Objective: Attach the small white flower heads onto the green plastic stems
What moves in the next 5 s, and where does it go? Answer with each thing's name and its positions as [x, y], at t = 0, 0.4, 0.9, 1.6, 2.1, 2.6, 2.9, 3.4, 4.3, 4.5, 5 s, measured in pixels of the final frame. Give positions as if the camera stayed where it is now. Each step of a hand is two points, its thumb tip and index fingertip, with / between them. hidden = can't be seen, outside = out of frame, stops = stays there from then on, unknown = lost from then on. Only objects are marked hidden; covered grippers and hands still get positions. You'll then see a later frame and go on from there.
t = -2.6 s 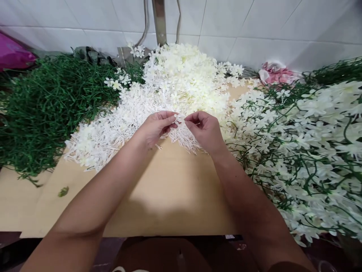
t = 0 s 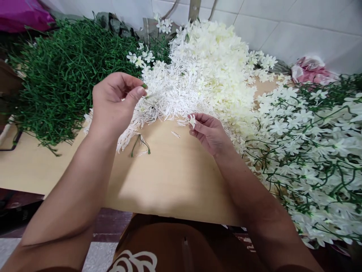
green plastic stem: [144, 88] [173, 153] [167, 151] [164, 155] [167, 155] [167, 151] [164, 153] [168, 150] [148, 119] [156, 124] [166, 144]
small white flower head: [192, 121] [185, 128] [180, 131] [177, 139] [177, 137] [178, 135] [177, 137] [176, 134] [173, 119] [179, 123] [163, 162]
left hand: [150, 89]/[143, 89] [181, 134]/[178, 138] [181, 134]/[176, 138] [177, 138]/[174, 142] [179, 136]/[176, 140] [179, 133]/[175, 141] [179, 138]/[176, 142] [177, 130]/[178, 135] [136, 95]/[137, 113] [160, 112]/[151, 125] [171, 129]/[174, 131]
right hand: [191, 122]/[190, 117] [186, 129]/[187, 129] [180, 131]/[185, 133] [176, 140]/[183, 139] [176, 138]/[182, 137] [178, 135]/[184, 135] [175, 140]/[183, 139] [179, 133]/[185, 135] [169, 132]/[166, 135] [192, 113]/[188, 112] [207, 111]/[205, 112]

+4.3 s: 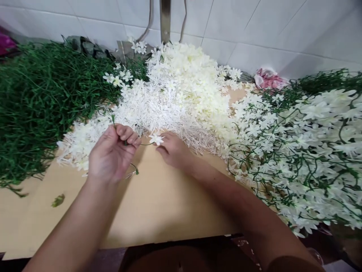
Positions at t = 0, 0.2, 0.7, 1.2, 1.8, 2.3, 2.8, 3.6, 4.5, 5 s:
green plastic stem: [129, 144] [138, 149] [153, 163] stops
small white flower head: [156, 139] [162, 144] [151, 184] [142, 190] stops
small white flower head: hidden hidden hidden hidden [163, 104] [182, 127] [171, 125] [169, 127] [169, 132] [169, 135]
bunch of thin white stamens: hidden hidden hidden hidden [197, 113] [187, 122] [190, 121] [176, 126] [180, 134] [176, 129]
left hand: [114, 120]/[117, 136] [141, 134]/[135, 146] [157, 145]/[161, 146] [178, 100]/[182, 95] [165, 102]/[161, 105] [184, 128]/[181, 126] [173, 123]/[169, 124] [170, 128]/[165, 128] [172, 129]/[168, 128] [169, 137]/[166, 136]
right hand: [156, 148]/[153, 151] [176, 126]/[172, 125] [190, 122]/[188, 123] [193, 123]/[194, 124] [193, 114]/[197, 114] [182, 121]/[182, 121] [187, 112]/[190, 117] [170, 124]/[175, 124] [169, 131]/[172, 132] [167, 130]/[173, 129]

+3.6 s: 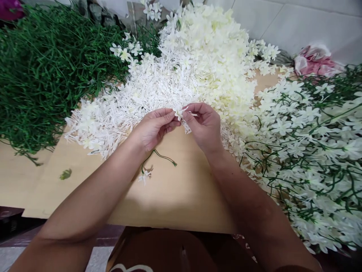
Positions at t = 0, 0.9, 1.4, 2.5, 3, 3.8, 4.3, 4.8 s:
green plastic stem: [156, 153] [156, 153] [156, 153] [165, 129] [160, 132] [152, 143] [154, 142] [153, 139]
small white flower head: [145, 176] [145, 176] [145, 176] [151, 157] [147, 156] [143, 155] stops
small white flower head: [179, 113] [178, 119] [178, 123] [179, 120] [174, 126] [172, 133] [172, 132] [173, 126]
bunch of thin white stamens: [187, 113] [190, 123] [186, 116] hidden hidden hidden hidden hidden
left hand: [179, 115]/[174, 114] [182, 117]/[177, 114] [178, 125]/[174, 124] [174, 125]/[171, 124] [181, 123]/[171, 128] [171, 130]/[168, 132] [170, 133]/[167, 134] [173, 126]/[169, 130]
right hand: [180, 110]/[186, 111] [178, 118]/[182, 120] [176, 116]/[183, 117] [178, 123]/[185, 121] [171, 129]/[180, 128] [165, 137]/[176, 136] [165, 137]/[177, 133] [168, 130]/[174, 128]

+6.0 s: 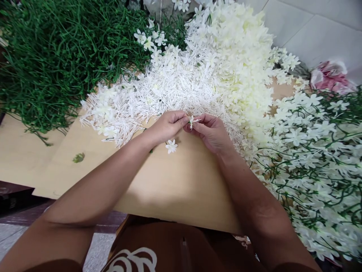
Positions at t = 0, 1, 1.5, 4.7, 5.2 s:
right hand: [192, 124]/[195, 123] [193, 124]/[197, 125] [193, 127]/[199, 127] [154, 147]/[149, 143] [165, 140]/[161, 137]

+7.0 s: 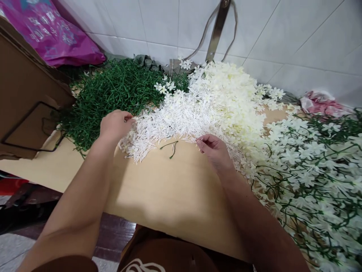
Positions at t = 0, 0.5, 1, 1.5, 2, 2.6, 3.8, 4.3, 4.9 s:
green plastic stem: [171, 146] [171, 146] hidden hidden hidden hidden [185, 150] [187, 144] [187, 146]
small white flower head: hidden [185, 128] [196, 137] [191, 133] [194, 139] [192, 141] [202, 139] [201, 139] [196, 140]
bunch of thin white stamens: hidden hidden hidden [206, 137] [209, 144] [205, 147] hidden hidden hidden
left hand: [134, 120]/[132, 119] [185, 127]/[181, 125] [198, 134]/[193, 134] [189, 134]/[188, 133] [195, 139]/[194, 138] [196, 141]/[192, 136] [186, 145]/[186, 149] [196, 142]/[191, 141] [196, 142]/[190, 143]
right hand: [195, 140]/[198, 142] [196, 138]/[198, 139] [200, 137]/[201, 138] [207, 133]/[205, 136] [200, 138]/[199, 140] [196, 142]/[196, 146] [201, 139]/[205, 139] [199, 138]/[203, 139] [195, 141]/[199, 142]

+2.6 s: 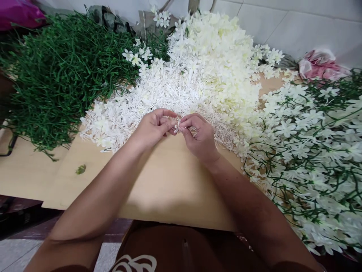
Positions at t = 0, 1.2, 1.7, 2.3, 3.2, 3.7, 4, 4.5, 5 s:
green plastic stem: hidden [171, 137] [173, 130] [171, 132] [172, 134] [171, 131] [171, 133] [174, 134] [171, 133]
small white flower head: [177, 125] [189, 121] [187, 122] [182, 124] [180, 130] [180, 127] [182, 125] [181, 127] [179, 127]
left hand: [182, 124]/[177, 119] [172, 130]/[173, 134] [182, 126]/[177, 125] [182, 125]/[176, 127] [179, 129]/[176, 130] [179, 126]/[175, 129] [184, 122]/[179, 133] [180, 126]/[176, 135] [183, 123]/[174, 133]
right hand: [181, 126]/[182, 130] [186, 121]/[192, 121] [184, 121]/[190, 121] [181, 124]/[186, 125] [181, 131]/[183, 131] [177, 127]/[182, 128] [179, 124]/[184, 126] [177, 127]/[183, 128] [177, 126]/[181, 128]

